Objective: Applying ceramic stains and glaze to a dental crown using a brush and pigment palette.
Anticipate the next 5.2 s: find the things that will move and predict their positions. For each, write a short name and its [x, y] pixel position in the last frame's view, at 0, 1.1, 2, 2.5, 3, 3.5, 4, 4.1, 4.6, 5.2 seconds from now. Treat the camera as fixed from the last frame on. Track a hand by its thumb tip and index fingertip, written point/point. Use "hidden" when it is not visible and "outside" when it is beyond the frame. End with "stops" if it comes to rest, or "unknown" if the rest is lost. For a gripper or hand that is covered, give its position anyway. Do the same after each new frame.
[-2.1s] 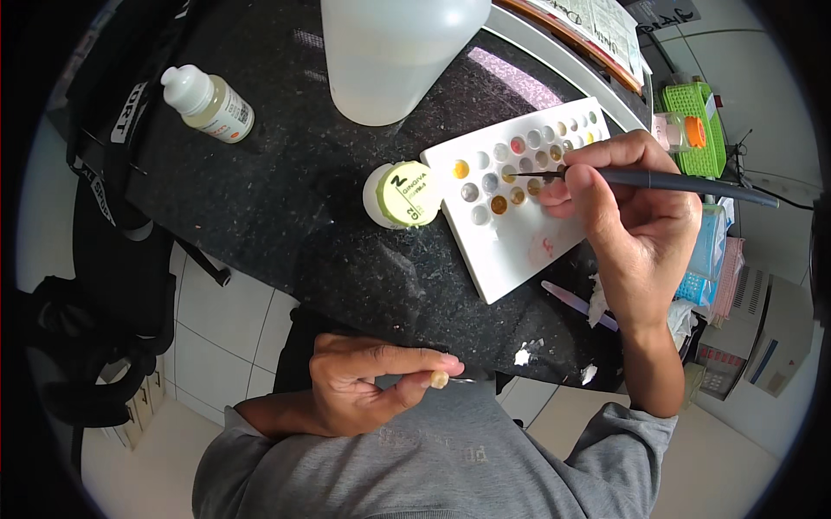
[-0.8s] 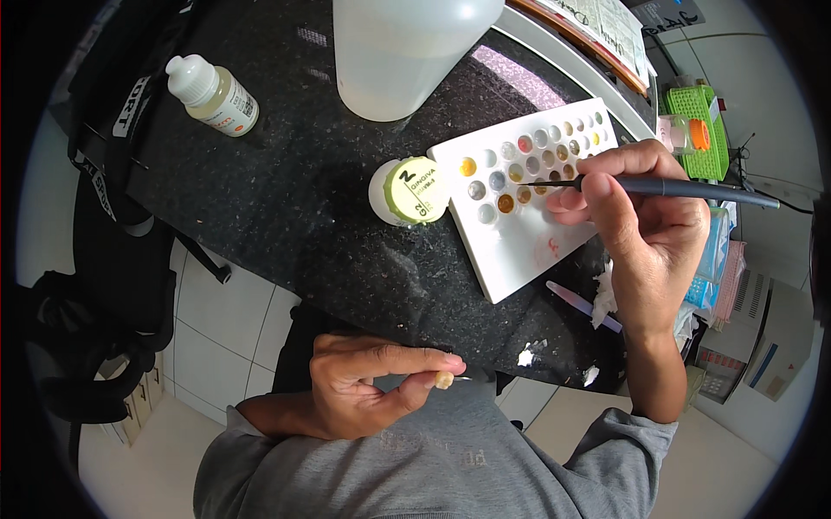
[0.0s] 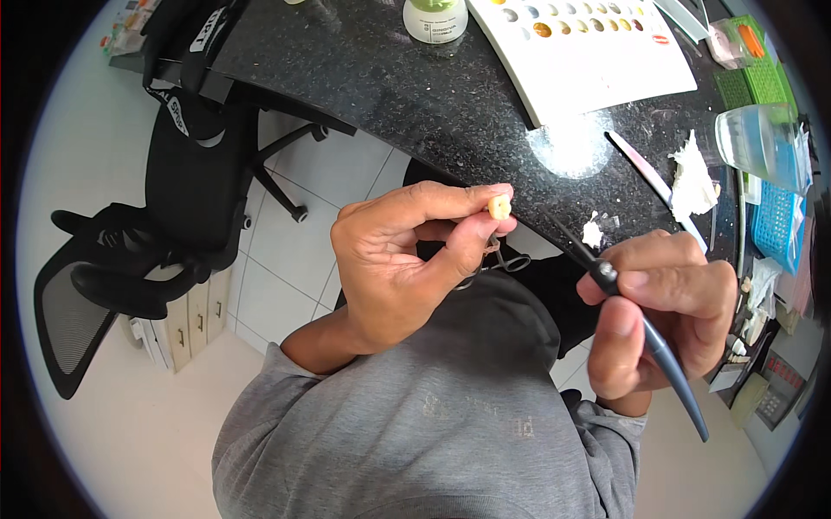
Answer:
dark blue fine-tipped brush: [639, 324] [617, 325] [649, 329] [756, 97] [691, 34] [689, 35] [680, 27] [682, 27] [769, 113] [636, 326]
ceramic dental crown: [500, 206] [504, 214] [501, 212] [500, 245] [502, 261] [499, 266] [500, 261] [501, 260] [509, 242] [503, 210]
left hand: [489, 219]/[499, 188] [474, 215]/[495, 187] [485, 215]/[500, 186] [483, 237]/[499, 211] [489, 253]/[498, 226] [492, 271]/[508, 218] [493, 267]/[507, 217] [494, 266]/[510, 215] [492, 234]/[505, 210] [483, 205]/[495, 197]
right hand: [609, 305]/[642, 283] [576, 293]/[607, 278] [617, 308]/[650, 279] [713, 63]/[706, 63] [630, 16]/[635, 27] [626, 20]/[632, 28] [623, 14]/[629, 25] [623, 14]/[629, 24] [741, 105]/[726, 79] [606, 311]/[639, 274]

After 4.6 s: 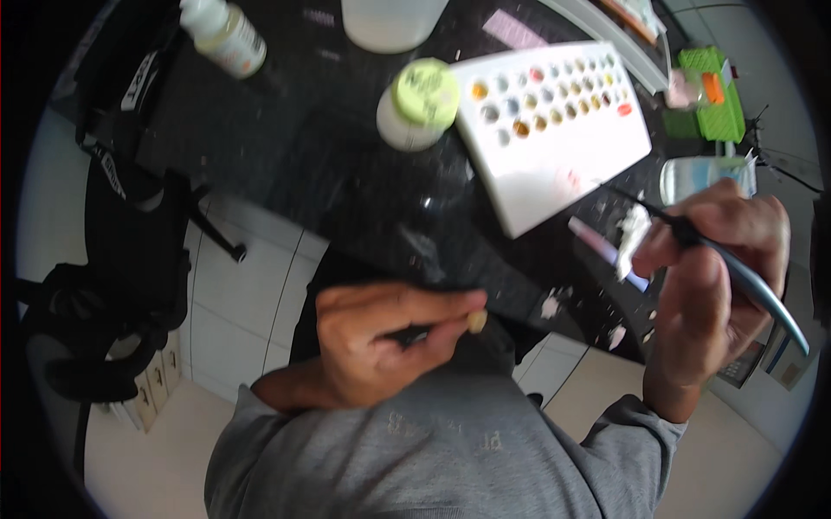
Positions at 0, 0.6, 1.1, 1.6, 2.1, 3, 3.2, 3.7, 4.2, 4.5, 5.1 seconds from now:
dark blue fine-tipped brush: [721, 257] [590, 388] [580, 387] [574, 383] [572, 382] stops
ceramic dental crown: [476, 320] [470, 294] stops
left hand: [461, 314]/[470, 292] [451, 292]/[462, 285] [447, 292]/[461, 286] [450, 291]/[459, 282] [451, 290]/[460, 282] [450, 293]/[464, 279] stops
right hand: [697, 257]/[691, 209] [567, 382]/[591, 352] [548, 365]/[571, 350] [541, 358]/[566, 345] [542, 353]/[561, 346] [540, 362]/[561, 349] [539, 361]/[557, 349] [538, 367]/[559, 355] stops

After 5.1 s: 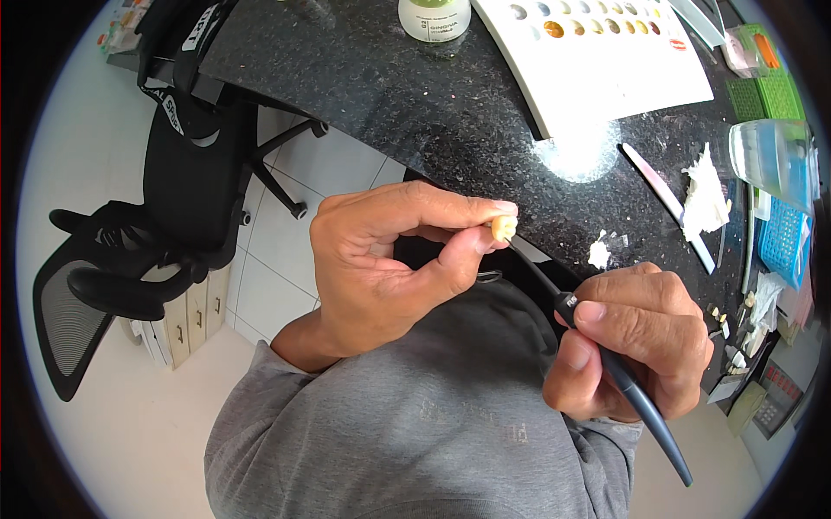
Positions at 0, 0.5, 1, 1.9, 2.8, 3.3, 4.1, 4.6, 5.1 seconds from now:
dark blue fine-tipped brush: [608, 357] [614, 355] [613, 358] [728, 351] [752, 376] [783, 340] hidden [804, 335] [752, 278]
ceramic dental crown: [503, 227] [496, 229] [492, 228] [470, 214] [535, 238] [496, 231] [472, 269] [520, 240] [507, 285]
steel locking forceps: [488, 274] [483, 268] [482, 268] [475, 275] [525, 293] [502, 283] [499, 290] [505, 284] [515, 326]
left hand: [479, 228]/[498, 203] [481, 232]/[496, 205] [475, 232]/[492, 206] [468, 224]/[488, 207] [528, 248]/[546, 229] [493, 243]/[515, 217] [479, 264]/[500, 250] [505, 259]/[521, 231] [509, 292]/[528, 281]
right hand: [572, 326]/[596, 304] [568, 318]/[601, 294] [570, 315]/[600, 296] [714, 315]/[729, 296] [749, 352]/[762, 329] [764, 289]/[777, 257] [771, 149]/[773, 110] [784, 282]/[788, 250] [742, 306]/[762, 276]

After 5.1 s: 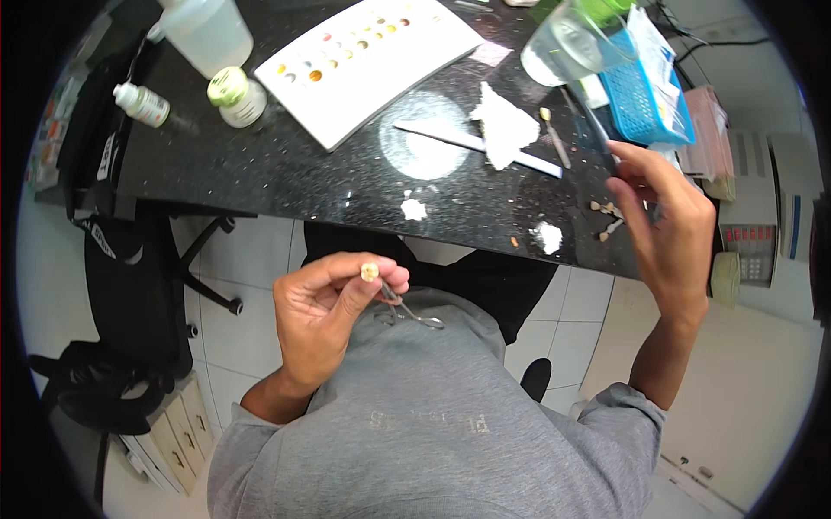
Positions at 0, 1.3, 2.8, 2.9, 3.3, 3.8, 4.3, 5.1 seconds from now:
dark blue fine-tipped brush: [610, 156] hidden [570, 126] stops
ceramic dental crown: [370, 271] [511, 286] [577, 302] [578, 302] [578, 298] [543, 316] [576, 304] [638, 265]
steel locking forceps: [393, 301] [523, 334] [586, 337] [586, 337] [590, 331] [541, 355] [562, 345] [649, 322]
tooth shade tab with metal handle: hidden [632, 317] [602, 317] [601, 318] [603, 310] [652, 258] [649, 221] [649, 221]
left hand: [373, 275]/[389, 262] [517, 296]/[526, 300] [581, 311]/[587, 314] [581, 311]/[587, 313] [581, 307]/[588, 308] [546, 324]/[548, 327] [573, 318]/[580, 314] [650, 287]/[651, 276]
right hand: [621, 185]/[620, 147] [626, 323]/[632, 314] [607, 315]/[610, 306] [607, 315]/[610, 305] [607, 310]/[610, 300] [654, 268]/[661, 260] [588, 366]/[596, 343] [640, 350]/[663, 346]

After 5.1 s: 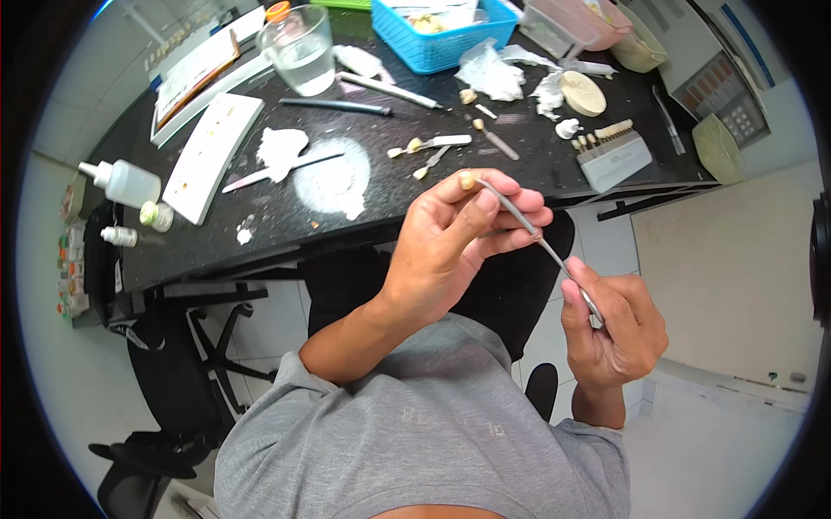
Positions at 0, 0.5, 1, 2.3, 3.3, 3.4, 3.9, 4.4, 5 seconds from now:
ceramic dental crown: [466, 180] [465, 98] [498, 94] [531, 86] [551, 112] [552, 112] [557, 114] [571, 96] [582, 89]
steel locking forceps: [536, 236] [549, 170] [547, 151] [556, 155] [552, 150] [552, 150] [553, 152] [552, 148] [546, 133]
long curved steel tweezers: [667, 119] [667, 119] [662, 111] [662, 107] [656, 92] [653, 93] [647, 89] [642, 82] [633, 80]
left hand: [492, 194]/[510, 183] [552, 170]/[556, 157] [557, 157]/[550, 130] [566, 150]/[558, 140] [554, 161]/[555, 133] [553, 161]/[555, 133] [552, 162]/[555, 134] [556, 170]/[546, 162] [556, 154]/[542, 145]
right hand: [561, 277]/[579, 256] [679, 170]/[678, 163] [670, 120]/[675, 117] [671, 122]/[670, 111] [673, 114]/[665, 88] [670, 114]/[662, 88] [667, 111]/[655, 86] [655, 92]/[643, 78] [642, 84]/[635, 78]

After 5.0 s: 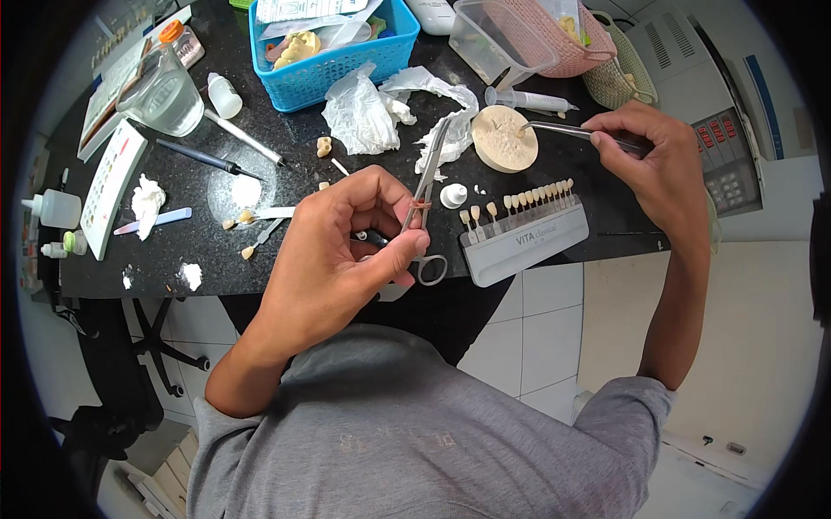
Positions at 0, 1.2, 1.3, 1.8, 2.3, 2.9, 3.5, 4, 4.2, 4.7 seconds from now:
steel locking forceps: [419, 205] [424, 212] [421, 211] [399, 204] [350, 230] [374, 273] [480, 367] [444, 316] [449, 310] [459, 304]
long curved steel tweezers: [588, 134] [584, 129] [590, 124] [645, 175] [616, 184] [618, 185] stops
left hand: [426, 236]/[410, 222] [426, 245]/[410, 230] [424, 244]/[408, 230] [410, 229]/[416, 195] [368, 239]/[369, 228] [387, 281]/[388, 263] [489, 381]/[507, 364] [633, 16]/[636, 14] [601, 20]/[610, 24] [584, 19]/[586, 18]
right hand: [606, 138]/[600, 128] [605, 133]/[600, 121] [614, 129]/[608, 117] [651, 185]/[649, 175] [623, 194]/[624, 185] [634, 198]/[640, 189] [462, 400]/[452, 370] [446, 331]/[447, 315] [448, 321]/[452, 307] [452, 312]/[458, 296]

